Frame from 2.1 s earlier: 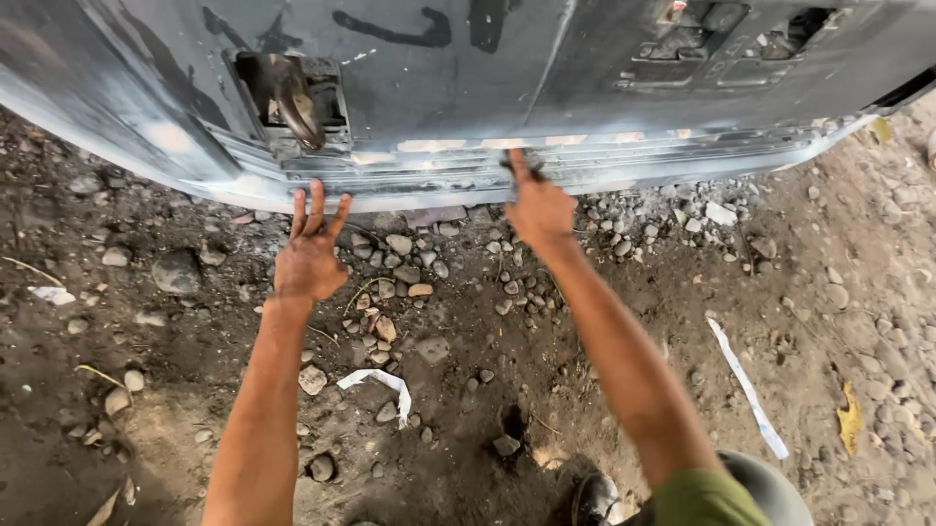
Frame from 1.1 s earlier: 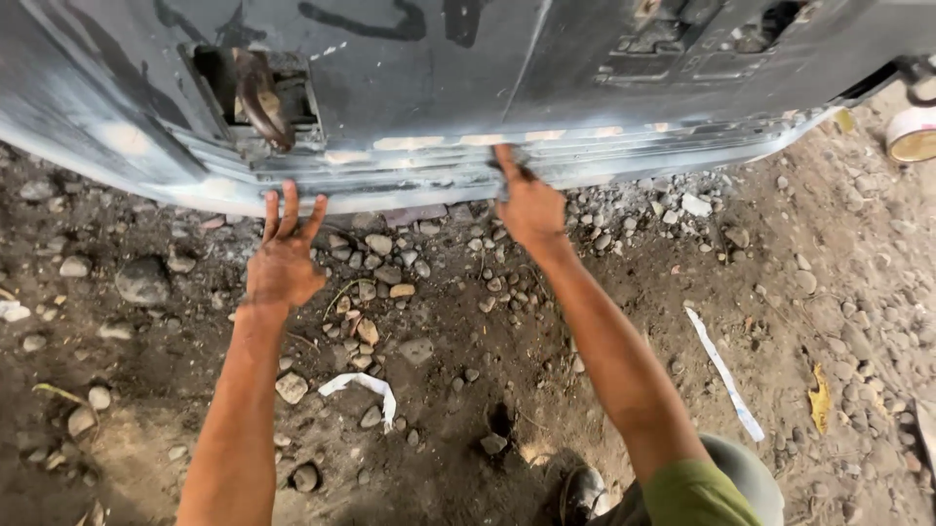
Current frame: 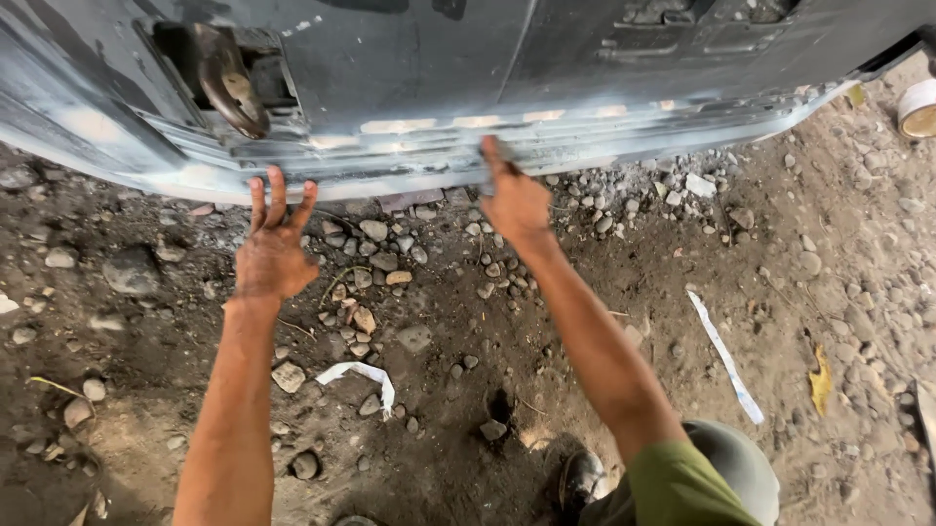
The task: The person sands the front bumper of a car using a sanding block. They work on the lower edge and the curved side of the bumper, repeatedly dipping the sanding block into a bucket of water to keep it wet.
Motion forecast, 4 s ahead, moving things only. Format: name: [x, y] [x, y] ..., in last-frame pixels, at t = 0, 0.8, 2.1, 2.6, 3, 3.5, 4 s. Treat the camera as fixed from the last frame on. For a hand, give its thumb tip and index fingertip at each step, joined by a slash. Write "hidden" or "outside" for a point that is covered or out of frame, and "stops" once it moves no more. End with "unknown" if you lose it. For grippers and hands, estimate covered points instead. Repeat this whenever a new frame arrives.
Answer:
small dark grey sanding block: [491, 165] [495, 168] [536, 160] [487, 161] [535, 152] [488, 145] [514, 160]
left hand: [302, 264]/[314, 183] [303, 269]/[315, 188] [668, 320]/[573, 207] [459, 225]/[482, 158] [373, 225]/[372, 158] [367, 237]/[361, 158] [344, 263]/[343, 184]
right hand: [493, 174]/[494, 134] [491, 188]/[508, 140] [514, 177]/[537, 131] [527, 182]/[539, 135] [520, 172]/[527, 127] [486, 166]/[505, 111] [494, 179]/[505, 126]

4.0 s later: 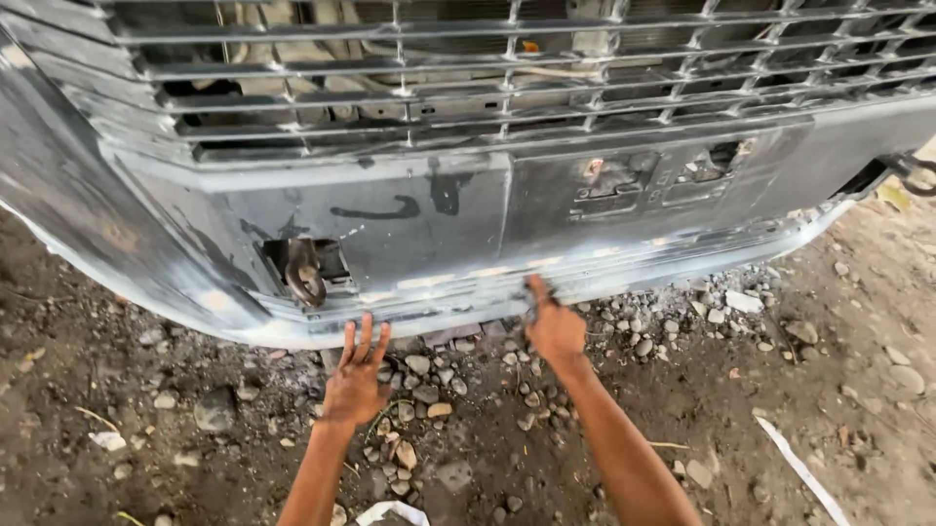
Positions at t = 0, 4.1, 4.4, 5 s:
small dark grey sanding block: [537, 297] [509, 304] [524, 313] [505, 307]
right hand: [520, 312]/[526, 269] [501, 329]/[508, 283] [511, 336]/[526, 289] [498, 332]/[507, 287]

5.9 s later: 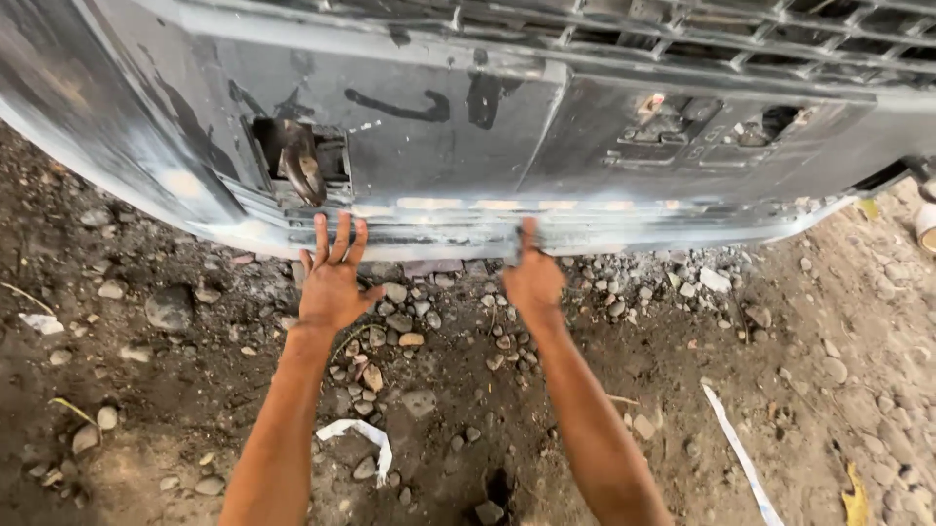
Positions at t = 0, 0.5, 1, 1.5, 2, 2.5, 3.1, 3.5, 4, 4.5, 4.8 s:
small dark grey sanding block: [522, 243] [509, 246] [532, 262] [528, 248] [506, 240] [531, 245] [526, 243] [514, 239] [520, 234] [541, 241] [549, 245]
left hand: [384, 290]/[364, 218] [379, 285]/[366, 219] [382, 286]/[367, 219] [380, 288]/[365, 219] [380, 286]/[374, 218] [380, 291]/[369, 221] [374, 291]/[370, 221] [370, 288]/[369, 219] [372, 290]/[368, 225] [383, 298]/[377, 229] [386, 301]/[379, 233]
right hand: [520, 260]/[536, 218] [498, 264]/[515, 219] [516, 266]/[518, 229] [519, 257]/[531, 222] [499, 262]/[506, 227] [511, 266]/[520, 231] [530, 255]/[542, 225] [517, 256]/[526, 224] [545, 265]/[535, 221] [554, 261]/[550, 227] [563, 266]/[559, 225]

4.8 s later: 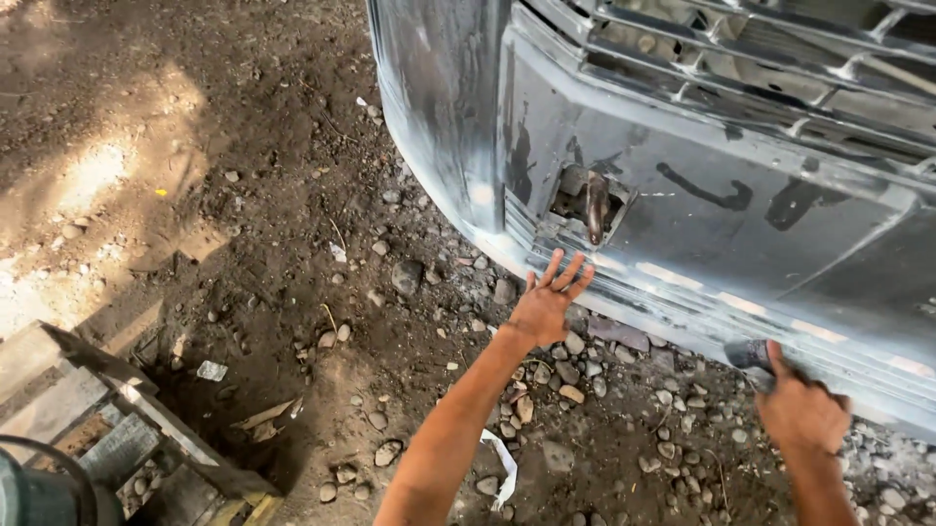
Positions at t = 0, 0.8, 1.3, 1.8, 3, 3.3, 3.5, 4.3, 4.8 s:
small dark grey sanding block: [750, 357] [737, 349] [700, 335] [702, 343] [753, 339] [701, 322] [734, 333] [692, 333] [650, 317]
left hand: [566, 328]/[593, 267] [557, 327]/[589, 266] [558, 326]/[589, 265] [552, 322]/[586, 268] [540, 312]/[588, 255] [539, 308]/[584, 255] [566, 298]/[586, 256] [562, 301]/[604, 256] [568, 304]/[609, 253]
right hand: [757, 385]/[774, 342] [743, 374]/[767, 337] [691, 361]/[720, 320] [712, 374]/[737, 328] [755, 366]/[770, 326] [699, 350]/[722, 301] [728, 365]/[763, 323] [696, 344]/[719, 329] [658, 347]/[691, 304]

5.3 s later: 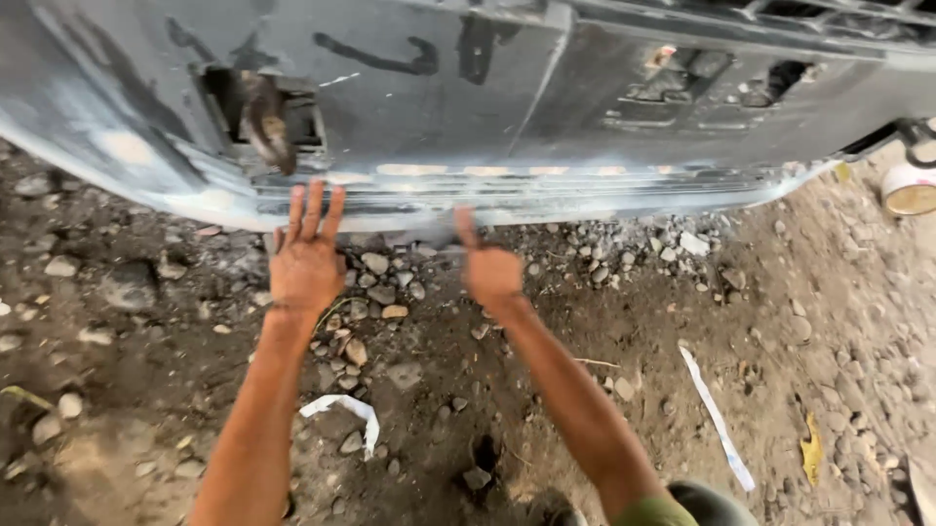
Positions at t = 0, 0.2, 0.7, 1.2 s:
small dark grey sanding block: [449, 229] [588, 203] [571, 204] [559, 242]
left hand: [330, 254]/[338, 185] [346, 258]/[335, 183] [346, 256]/[335, 188] [368, 276]/[354, 203]
right hand: [471, 237]/[471, 216] [587, 236]/[605, 189] [568, 230]/[595, 193] [541, 243]/[552, 228]

